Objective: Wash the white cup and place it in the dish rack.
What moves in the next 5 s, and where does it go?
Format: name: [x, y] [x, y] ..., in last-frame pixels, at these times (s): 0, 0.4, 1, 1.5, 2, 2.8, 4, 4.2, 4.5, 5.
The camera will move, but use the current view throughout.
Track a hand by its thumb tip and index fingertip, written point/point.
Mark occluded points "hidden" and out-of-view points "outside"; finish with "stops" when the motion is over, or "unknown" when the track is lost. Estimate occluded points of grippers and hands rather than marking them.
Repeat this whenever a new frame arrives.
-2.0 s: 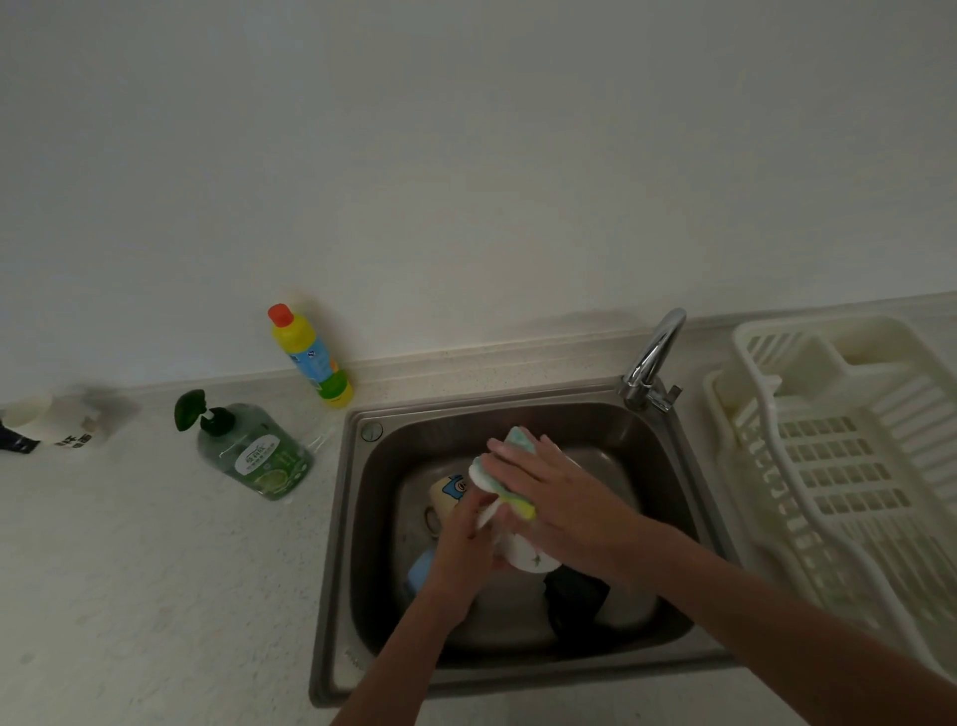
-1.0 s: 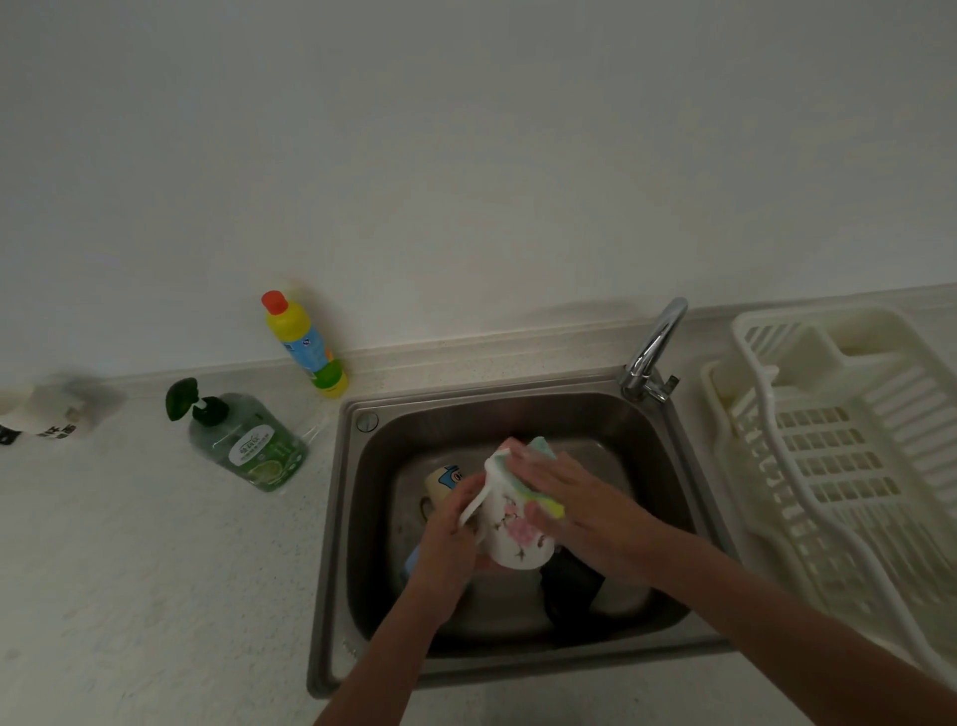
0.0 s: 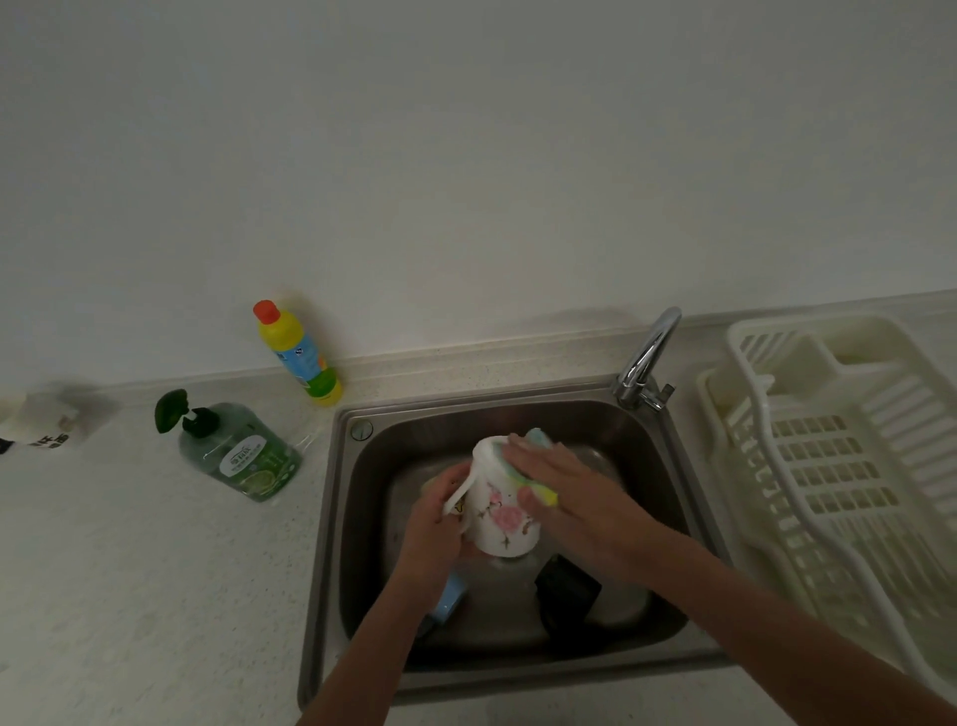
white floral mug: [501, 501] [504, 490] [512, 510] [524, 508] [507, 510] [505, 494] [465, 449] [453, 453] [451, 456] [530, 448]
green and yellow sponge: [529, 469] [549, 459] [529, 471] [540, 463] [516, 472] [547, 452] [474, 373] [481, 378] [479, 377] [488, 377]
left hand: [467, 502]/[479, 465] [465, 497]/[485, 455] [474, 499]/[498, 463] [483, 498]/[507, 459] [475, 494]/[496, 460] [464, 495]/[484, 459] [453, 455]/[448, 428] [440, 459]/[437, 433] [427, 465]/[432, 434] [486, 453]/[511, 406]
right hand: [523, 491]/[507, 447] [543, 468]/[529, 426] [528, 499]/[513, 444] [535, 484]/[520, 437] [517, 497]/[503, 448] [542, 461]/[533, 426] [494, 371]/[491, 370] [501, 384]/[496, 382] [490, 387]/[493, 380] [562, 399]/[524, 446]

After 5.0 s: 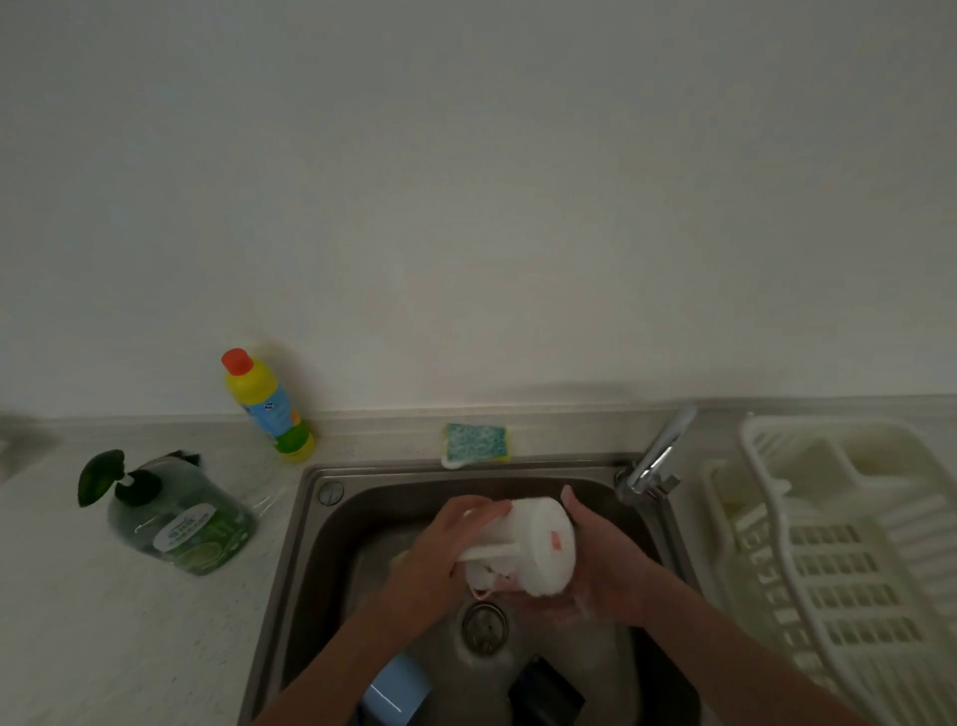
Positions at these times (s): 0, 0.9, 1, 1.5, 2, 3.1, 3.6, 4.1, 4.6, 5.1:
white floral mug: [520, 548] [625, 604] [624, 596] [620, 589] [596, 554] [576, 571] [566, 575] [552, 566] [566, 570] [568, 574]
left hand: [470, 553]/[502, 499] [555, 614]/[544, 566] [563, 598]/[557, 594] [575, 585]/[587, 560] [556, 549]/[573, 523] [544, 565]/[553, 533] [546, 552]/[553, 529] [526, 565]/[538, 528] [539, 544]/[546, 521] [546, 545]/[553, 529]
right hand: [560, 491]/[512, 540] [638, 585]/[605, 589] [635, 583]/[606, 573] [636, 630]/[616, 522] [659, 498]/[667, 475] [630, 557]/[593, 533] [597, 613]/[573, 582] [587, 594]/[563, 556] [588, 626]/[557, 577] [587, 626]/[566, 588]

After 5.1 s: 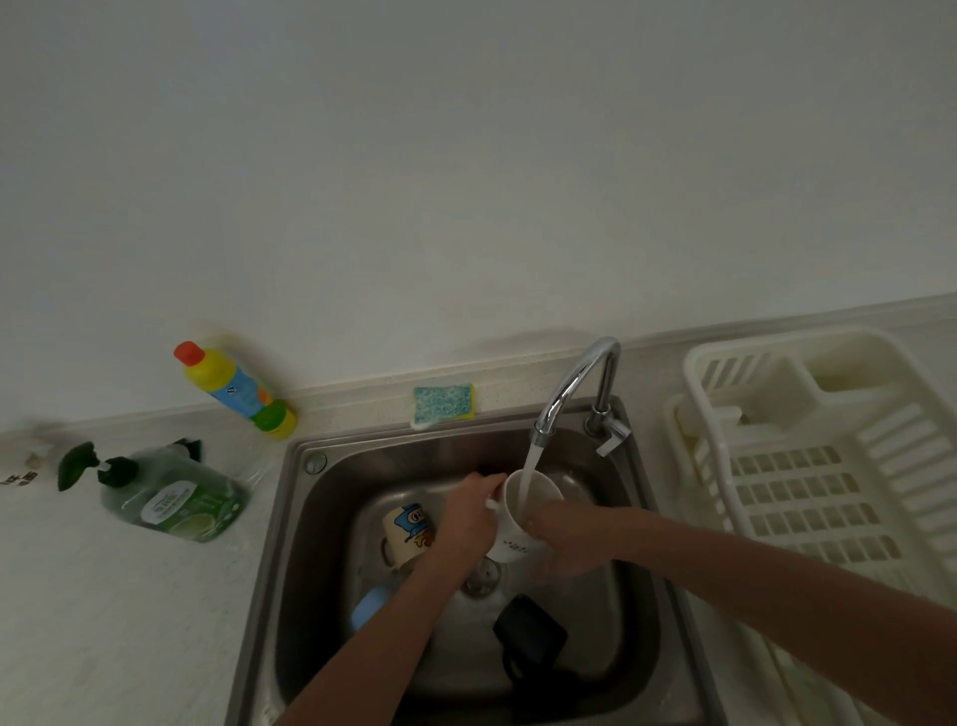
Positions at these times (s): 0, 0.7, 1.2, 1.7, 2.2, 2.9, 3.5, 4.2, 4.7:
white floral mug: [520, 518] [517, 517] [520, 518] [512, 514] [507, 515] [507, 508] [505, 515] [512, 518] [498, 517]
left hand: [497, 492]/[507, 477] [497, 492]/[509, 475] [489, 493]/[504, 473] [485, 491]/[499, 472] [486, 492]/[497, 479] [475, 492]/[490, 469] stops
right hand: [536, 564]/[522, 531] [522, 558]/[513, 514] [523, 578]/[511, 535] [525, 554]/[515, 513] [516, 552]/[505, 512] [518, 551]/[501, 501] [511, 558]/[499, 505] [532, 582]/[515, 530] [503, 551]/[501, 508]

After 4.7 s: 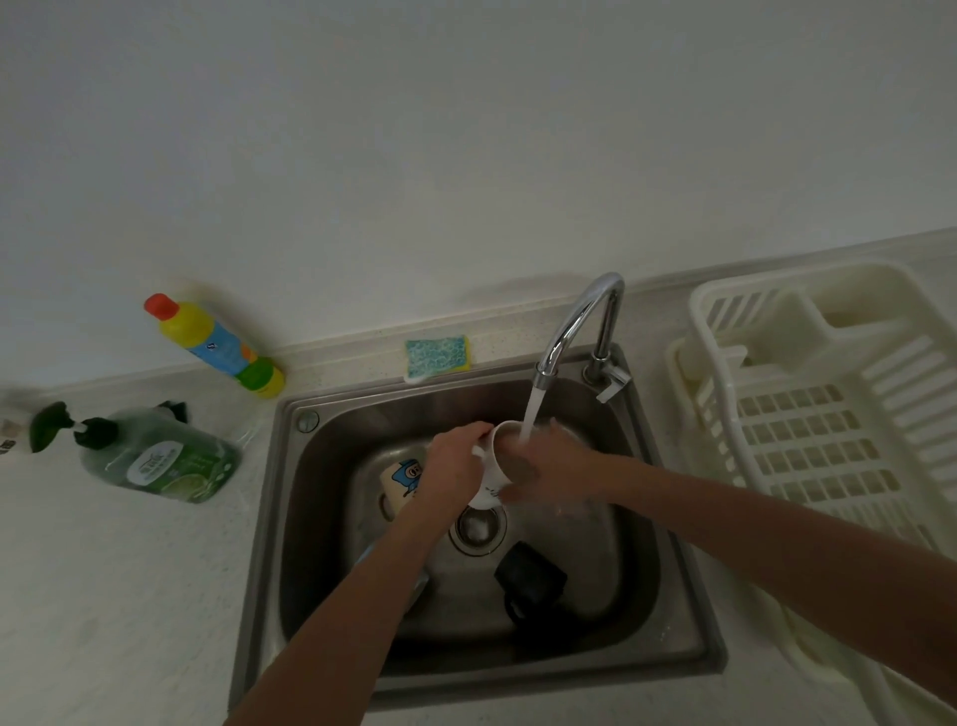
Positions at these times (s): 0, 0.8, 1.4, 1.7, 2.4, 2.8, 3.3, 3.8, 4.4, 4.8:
white floral mug: [498, 466] [501, 466] [500, 467] [503, 468] [502, 473] [499, 472] [499, 477] [516, 451] [516, 466] [538, 454]
left hand: [474, 448]/[492, 429] [468, 446]/[490, 428] [469, 449]/[491, 430] [469, 451]/[485, 422] [470, 457]/[486, 436] [474, 457]/[488, 436] [457, 459]/[470, 416] [481, 481]/[492, 452] [495, 434]/[492, 447] [526, 442]/[522, 434]
right hand: [504, 498]/[500, 457] [516, 519]/[499, 478] [517, 523]/[502, 480] [521, 532]/[501, 491] [514, 522]/[495, 476] [515, 504]/[500, 458] [518, 537]/[495, 489] [531, 448]/[521, 457] [520, 496]/[515, 423] [547, 414]/[534, 441]

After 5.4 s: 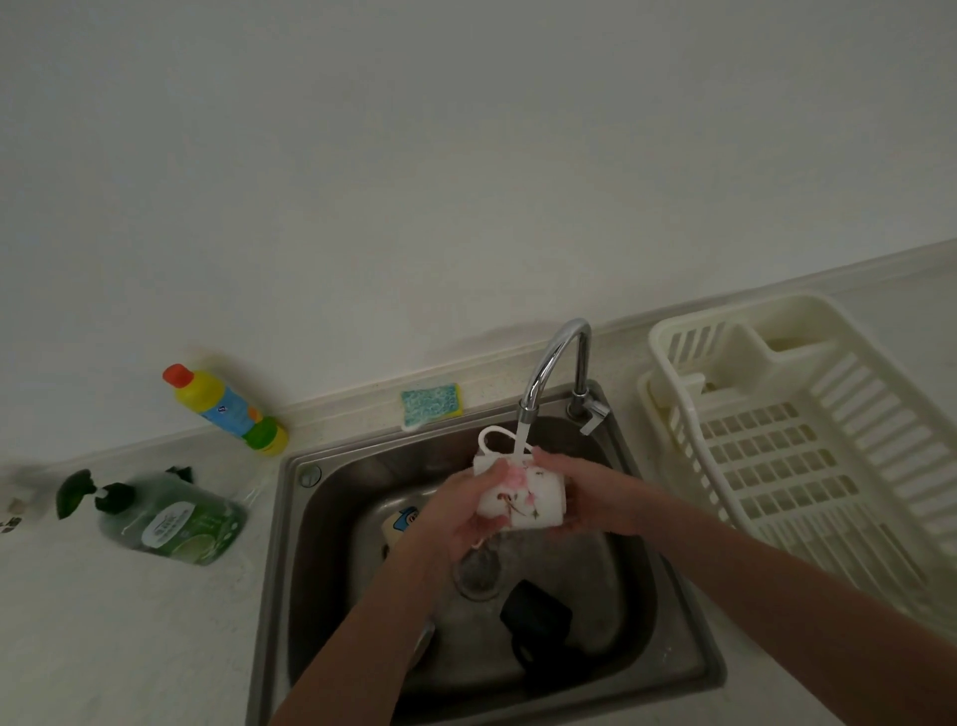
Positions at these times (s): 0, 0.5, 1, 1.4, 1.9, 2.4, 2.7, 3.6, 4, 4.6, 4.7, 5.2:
left hand: [513, 466]/[511, 474] [495, 491]/[507, 485] [502, 468]/[510, 476] [495, 461]/[500, 471] [489, 460]/[493, 471] [496, 466]/[500, 474] [509, 493]/[507, 482] [499, 477]/[501, 480] [500, 475]/[497, 478] [495, 469]/[494, 476] [494, 469]/[498, 476] [482, 486]/[504, 488]
right hand: [526, 465]/[522, 473] [520, 462]/[519, 470] [520, 457]/[519, 465] [520, 441]/[515, 471] [505, 459]/[513, 458] [506, 469]/[506, 468] [522, 441]/[504, 476] [517, 461]/[515, 464] [510, 465]/[508, 473] [507, 469]/[505, 472] [512, 469]/[509, 464] [516, 464]/[515, 456]

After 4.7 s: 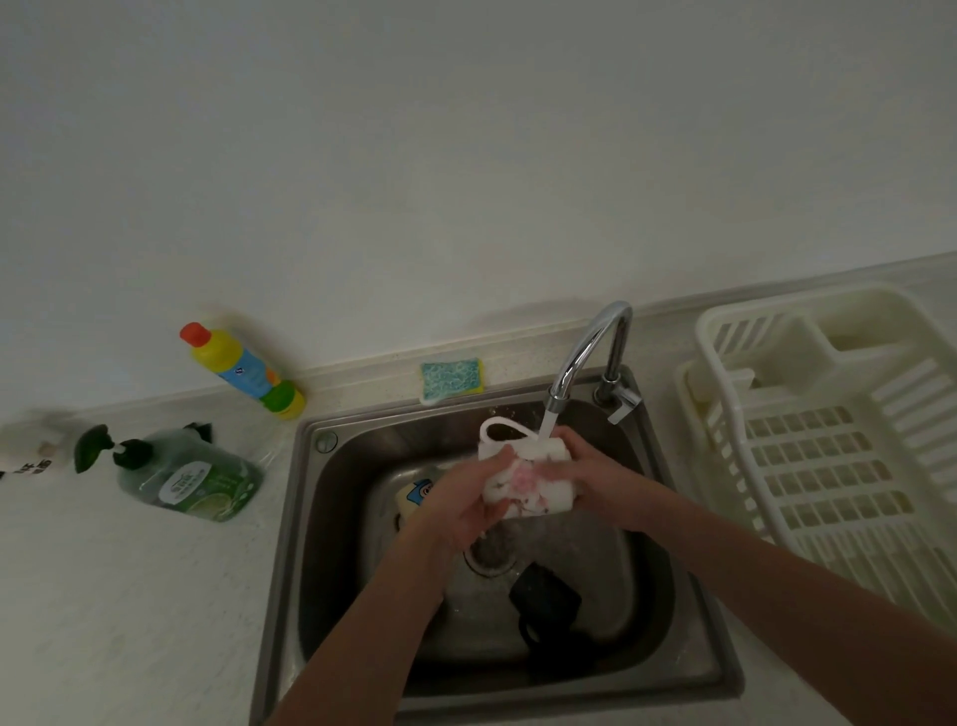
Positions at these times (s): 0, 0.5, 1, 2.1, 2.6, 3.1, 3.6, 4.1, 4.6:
white floral mug: [526, 477] [536, 477] [532, 474] [522, 477] [524, 469] [528, 475] [570, 462] [517, 451] [556, 482]
left hand: [515, 455]/[517, 462] [501, 471]/[524, 475] [515, 462]/[519, 463] [511, 454]/[517, 459] [506, 451]/[514, 459] [507, 488]/[506, 485] [551, 490]/[544, 506] [489, 476]/[493, 485] [524, 501]/[521, 491]
right hand: [533, 457]/[531, 449] [539, 453]/[537, 442] [533, 451]/[535, 438] [521, 469]/[530, 436] [514, 485]/[541, 426] [516, 511]/[516, 419] [564, 512]/[576, 426] [512, 495]/[526, 421] [548, 529]/[565, 444]

